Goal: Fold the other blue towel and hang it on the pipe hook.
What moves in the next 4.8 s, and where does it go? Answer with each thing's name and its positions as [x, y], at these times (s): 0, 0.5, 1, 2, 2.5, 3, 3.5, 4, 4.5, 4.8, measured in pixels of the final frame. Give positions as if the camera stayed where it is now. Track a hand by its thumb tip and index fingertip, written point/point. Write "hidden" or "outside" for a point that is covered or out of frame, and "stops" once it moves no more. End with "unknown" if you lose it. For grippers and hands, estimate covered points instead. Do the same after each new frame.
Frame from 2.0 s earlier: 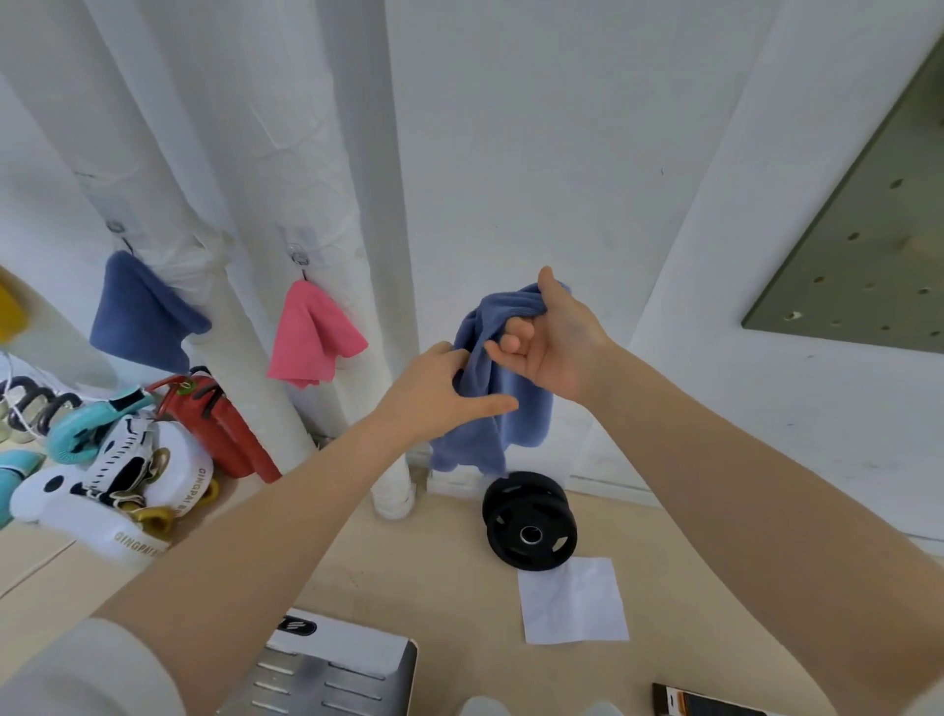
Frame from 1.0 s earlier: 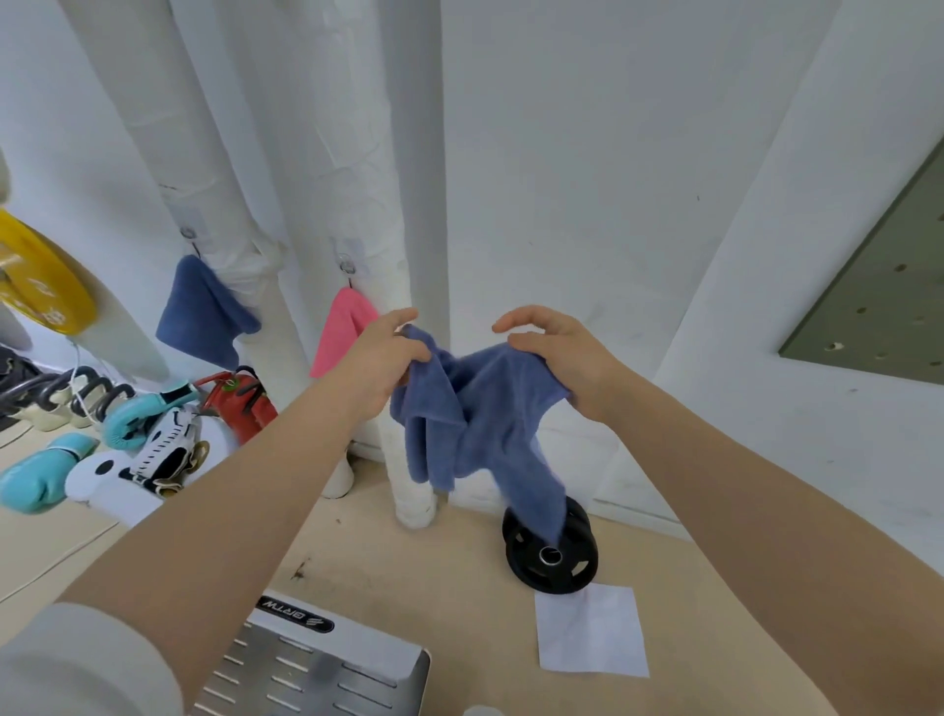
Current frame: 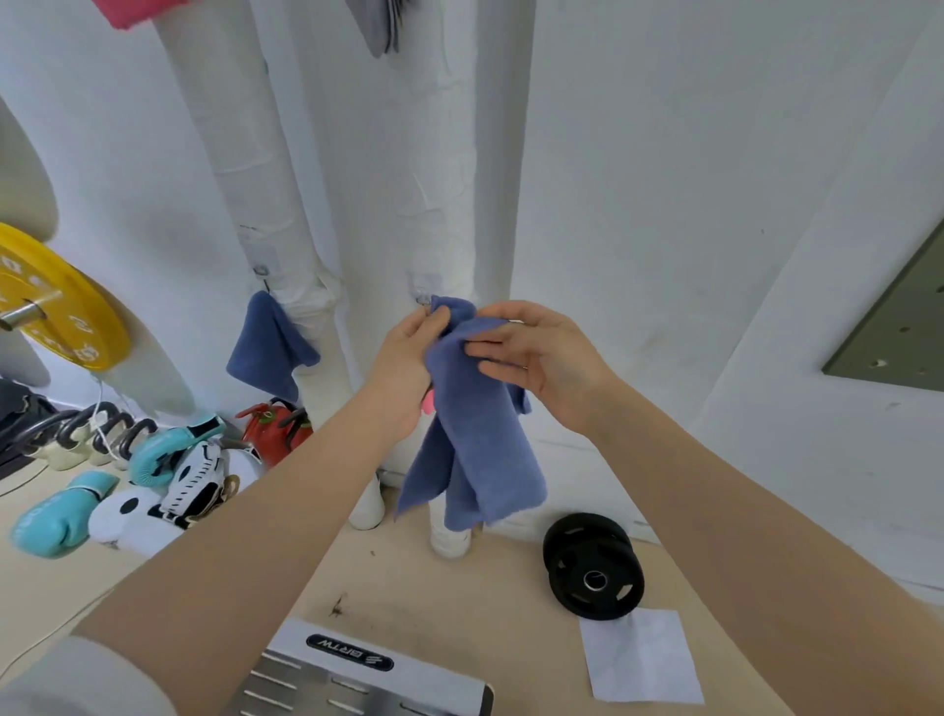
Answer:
blue fitness towel: [472, 421] [397, 454] [327, 478] [314, 492] [346, 498] [338, 515] [323, 455] [291, 487] [318, 492] [341, 495]
left hand: [447, 311]/[465, 315] [368, 329]/[396, 330] [309, 333]/[337, 342] [266, 330]/[287, 334] [267, 367]/[262, 382] [358, 443]/[327, 449] [275, 384]/[293, 389] [248, 386]/[271, 382] [287, 429]/[305, 433] [296, 417]/[303, 433]
right hand: [494, 338]/[476, 321] [380, 325]/[397, 340] [317, 324]/[333, 333] [330, 442]/[347, 449] [384, 412]/[406, 428] [378, 395]/[372, 398] [383, 429]/[401, 432] [357, 419]/[347, 418] [443, 421]/[440, 413] [429, 394]/[415, 390]

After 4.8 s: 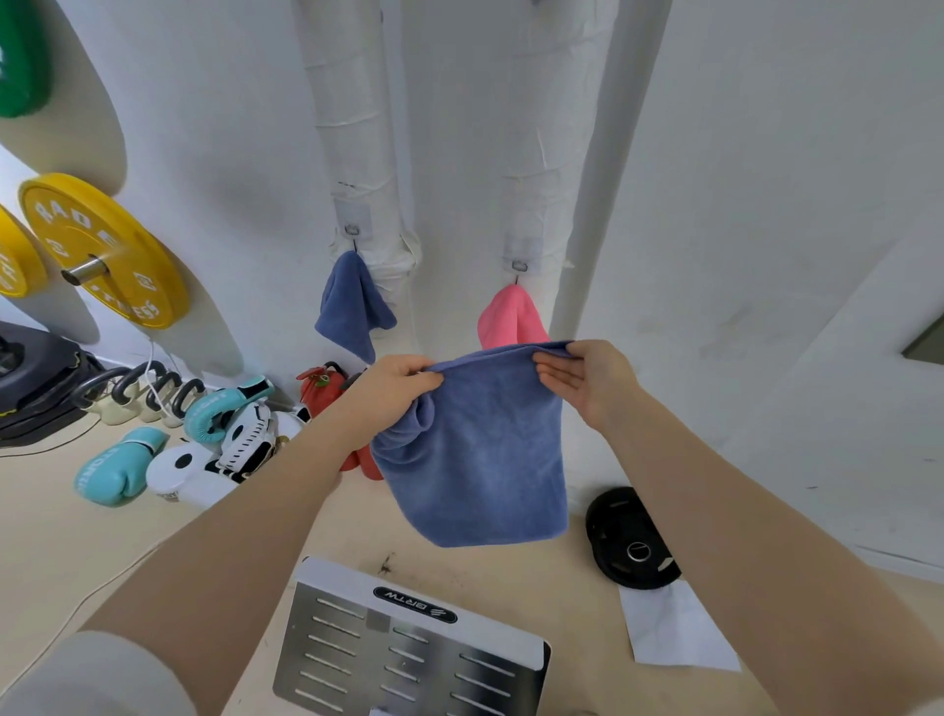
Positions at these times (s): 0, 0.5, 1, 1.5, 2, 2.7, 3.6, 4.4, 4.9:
blue fitness towel: [479, 447] [462, 443] [479, 454] [467, 459] [467, 462] [471, 458] [428, 456] [464, 460] [481, 473]
left hand: [436, 370]/[444, 386] [383, 390]/[383, 388] [422, 371]/[425, 372] [386, 377]/[385, 383] [427, 382]/[438, 391] [467, 369]/[479, 365] [409, 344]/[422, 358] [453, 362]/[464, 369] [423, 378]/[438, 396]
right hand: [563, 354]/[548, 349] [568, 377]/[583, 397] [539, 373]/[545, 384] [562, 369]/[553, 375] [519, 404]/[515, 412] [510, 390]/[491, 368] [470, 437]/[492, 446] [552, 402]/[554, 419] [520, 400]/[560, 412]

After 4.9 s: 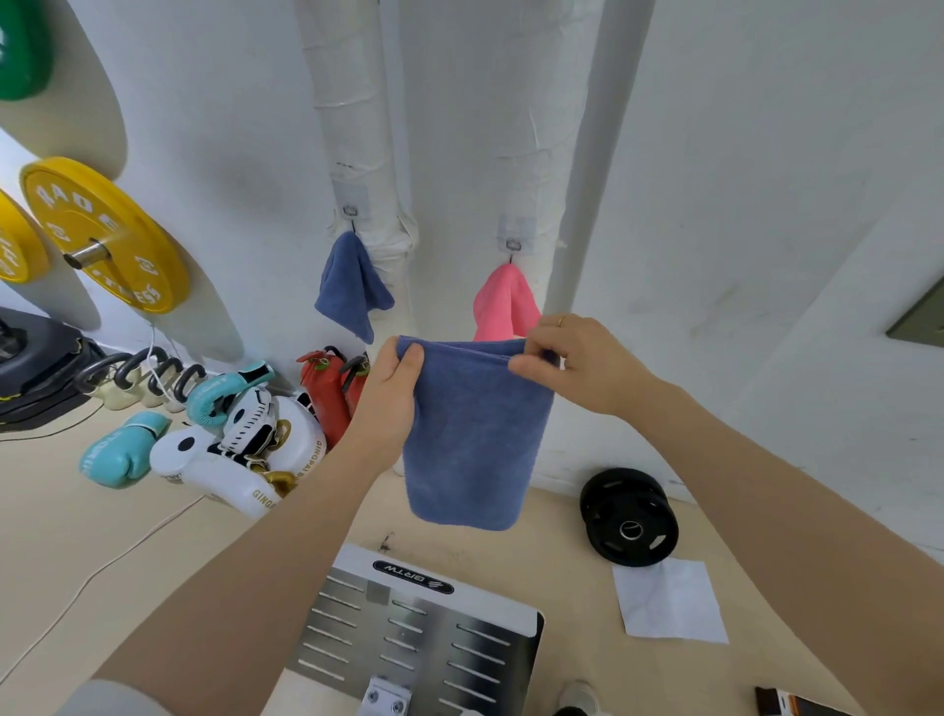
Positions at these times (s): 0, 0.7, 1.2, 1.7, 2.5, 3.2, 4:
blue fitness towel: [472, 428] [521, 405] [480, 438] [479, 400] [456, 416] [476, 373] [491, 365]
left hand: [418, 341]/[431, 357] [488, 369]/[503, 325] [499, 293]/[499, 305] [476, 285]/[447, 240] [432, 352]/[452, 360] [398, 354]/[400, 352] [429, 343]/[442, 338]
right hand: [509, 359]/[546, 371] [551, 309]/[546, 273] [476, 365]/[461, 351] [500, 326]/[479, 330] [500, 351]/[471, 366] [530, 351]/[542, 341] [528, 325]/[527, 321]

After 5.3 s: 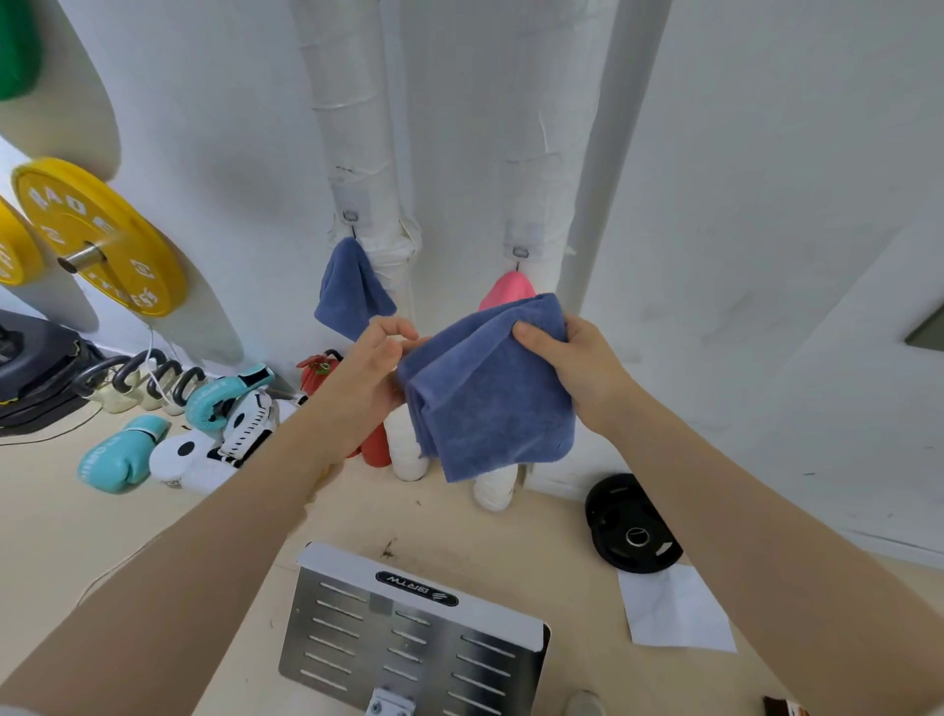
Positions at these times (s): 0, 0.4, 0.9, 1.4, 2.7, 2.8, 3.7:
blue fitness towel: [490, 391] [489, 403] [498, 416] [448, 412] [479, 359] [482, 326] outside
left hand: [424, 331]/[427, 340] [447, 349]/[476, 364] [455, 363]/[489, 380] [417, 316]/[425, 322] [461, 269]/[472, 278] [465, 233]/[471, 252] outside
right hand: [511, 319]/[507, 318] [527, 312]/[501, 315] [541, 348]/[522, 352] [564, 393]/[508, 409] [551, 273]/[540, 261] [536, 278]/[542, 271] outside

